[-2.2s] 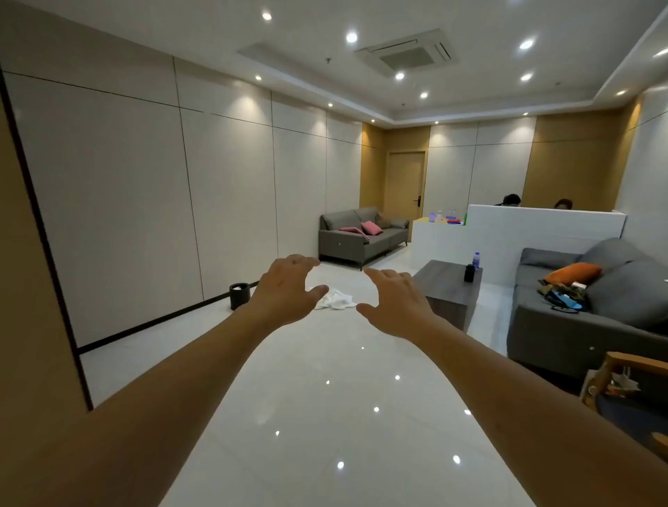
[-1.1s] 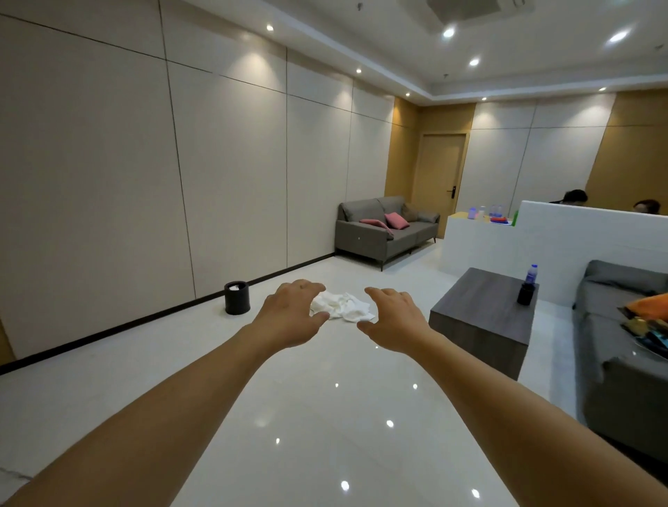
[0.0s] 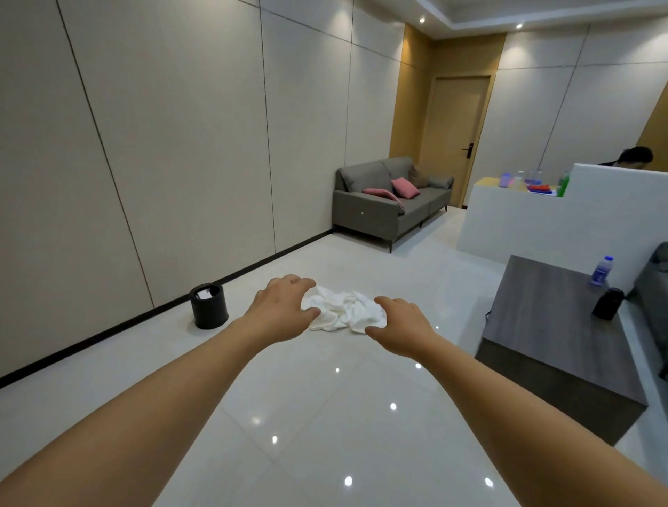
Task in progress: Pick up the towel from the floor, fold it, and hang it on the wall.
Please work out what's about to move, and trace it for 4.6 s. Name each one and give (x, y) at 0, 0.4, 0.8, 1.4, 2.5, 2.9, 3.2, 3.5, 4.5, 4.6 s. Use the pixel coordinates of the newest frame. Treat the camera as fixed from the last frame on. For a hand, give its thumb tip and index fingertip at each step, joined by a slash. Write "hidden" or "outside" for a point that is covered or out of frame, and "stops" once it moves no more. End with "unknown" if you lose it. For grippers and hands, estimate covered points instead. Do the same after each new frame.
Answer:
white towel: hidden hidden (326, 322) (326, 322) (326, 322) (326, 322) (326, 322) (323, 321) (336, 290) (338, 282)
left hand: (318, 305)/(313, 278) (315, 264)/(311, 249) (302, 240)/(301, 231) (308, 238)/(308, 234) (331, 263)/(329, 264) (328, 286)/(325, 287) (320, 304)/(315, 304) (319, 307)/(314, 309) (337, 274)/(336, 275) (342, 262)/(341, 264)
right hand: (367, 326)/(376, 297) (349, 279)/(357, 266) (334, 255)/(342, 245) (333, 250)/(341, 246) (348, 271)/(354, 276) (347, 295)/(351, 301) (355, 318)/(358, 322) (361, 323)/(370, 326) (356, 286)/(359, 289) (354, 273)/(356, 275)

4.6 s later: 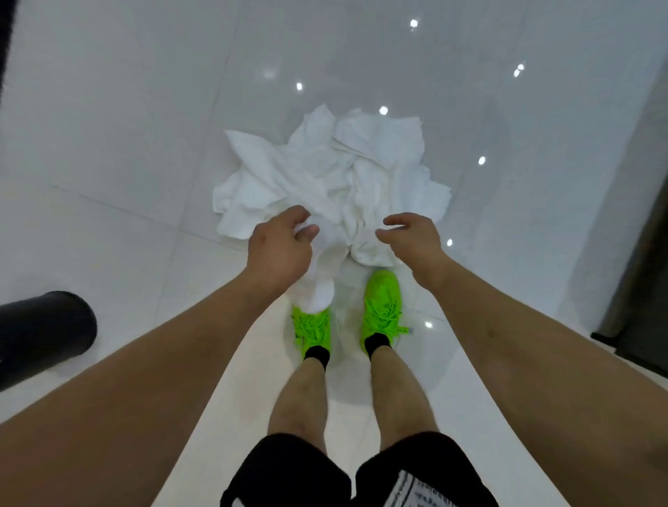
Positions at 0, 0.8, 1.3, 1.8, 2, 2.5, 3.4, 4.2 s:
white towel: (318, 261) hidden hidden hidden hidden hidden outside outside

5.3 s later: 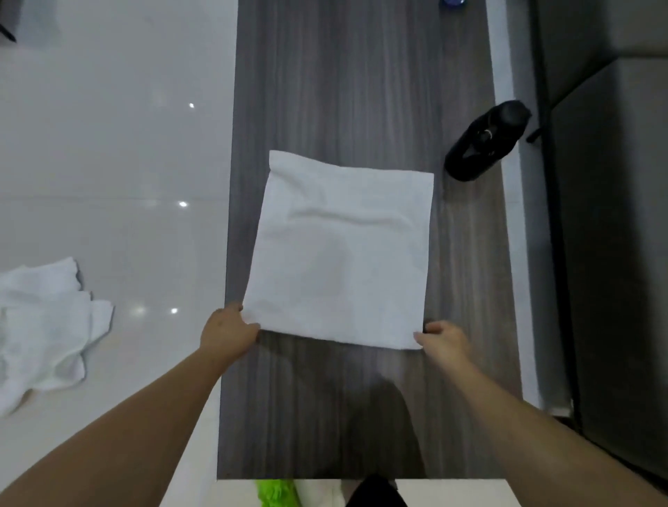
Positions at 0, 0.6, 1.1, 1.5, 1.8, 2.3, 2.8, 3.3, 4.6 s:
white towel: (342, 253) (334, 277) outside hidden hidden hidden hidden hidden hidden
left hand: (258, 322)/(243, 310) (233, 337)/(226, 334) outside unknown
right hand: (413, 334)/(420, 331) (419, 351)/(430, 339) (401, 471)/(426, 399) unknown

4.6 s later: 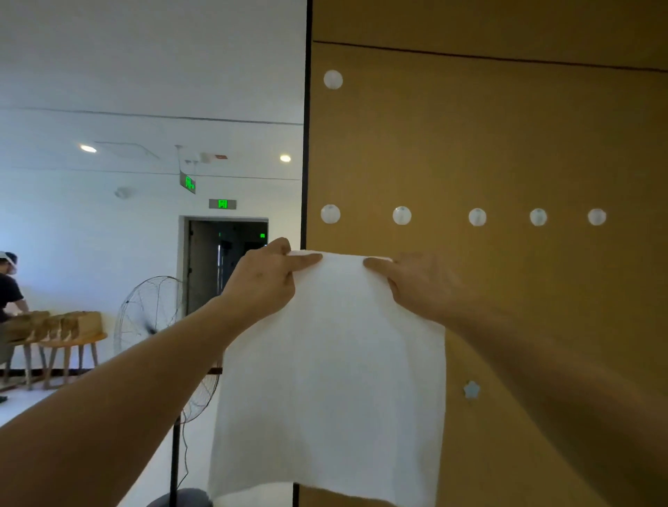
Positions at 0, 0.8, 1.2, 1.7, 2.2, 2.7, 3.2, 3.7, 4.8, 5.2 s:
white towel: (332, 378) (327, 290) (318, 290) (337, 299) (326, 298) (318, 291) (318, 291) hidden hidden hidden
left hand: (288, 262)/(318, 249) (309, 219)/(318, 212) (317, 225)/(320, 225) (319, 247)/(327, 241) (319, 280)/(318, 261) (309, 298)/(314, 280) (431, 381)/(447, 340) unknown
right hand: (390, 270)/(363, 252) (359, 216)/(347, 207) (339, 227)/(335, 235) (336, 237)/(330, 246) (316, 273)/(334, 261) (313, 299)/(348, 288) (445, 415)/(505, 379) unknown

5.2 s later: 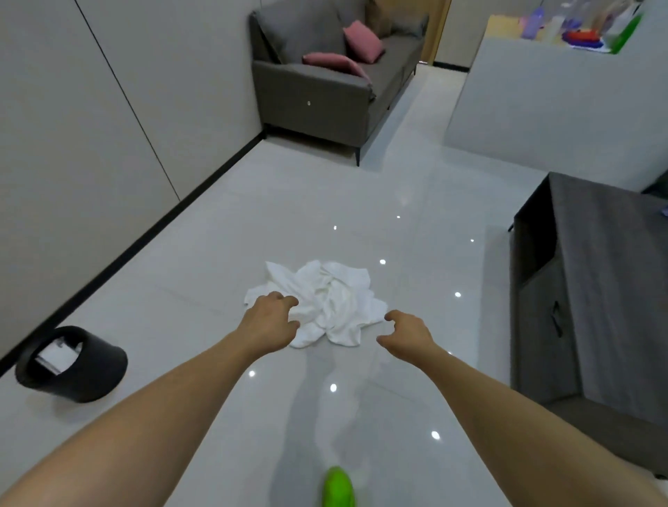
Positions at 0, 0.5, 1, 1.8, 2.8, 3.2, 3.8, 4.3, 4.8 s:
white towel: (353, 314) (353, 314) (353, 314) (360, 308) (358, 200) (396, 125) (593, 172) outside outside
left hand: (297, 320)/(295, 299) (296, 282)/(295, 275) (316, 296)/(313, 293) (342, 319)/(338, 317) (365, 178)/(363, 177) (426, 58)/(421, 56) outside outside outside
right hand: (379, 338)/(387, 316) (350, 305)/(359, 299) (353, 312)/(358, 313) (358, 308)/(354, 308) (372, 178)/(371, 176) (435, 64)/(434, 63) (665, 48)/(667, 78) outside outside

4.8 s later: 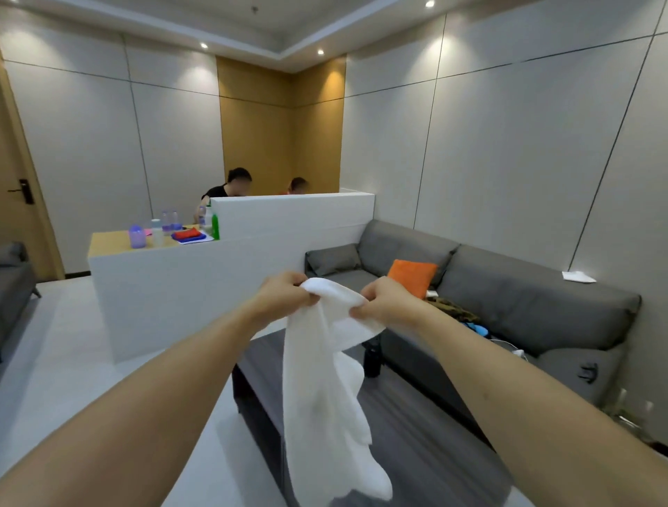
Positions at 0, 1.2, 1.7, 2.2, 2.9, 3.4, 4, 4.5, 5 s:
white towel: (329, 397) (353, 312) (307, 292) (313, 263) (373, 358) (425, 436) (392, 420) (369, 433) (371, 431)
left hand: (312, 298)/(316, 295) (312, 228)/(308, 230) (263, 225)/(260, 227) (281, 218)/(280, 220) (350, 372)/(352, 372) (404, 483)/(401, 484) (339, 409)/(340, 409) (351, 478)/(340, 483) (360, 496)/outside
right hand: (351, 311)/(359, 315) (379, 261)/(393, 257) (335, 227)/(340, 228) (353, 225)/(352, 226) (419, 349)/(415, 351) (480, 427)/(477, 428) (405, 375)/(406, 378) (409, 429)/(412, 430) (424, 450)/(428, 453)

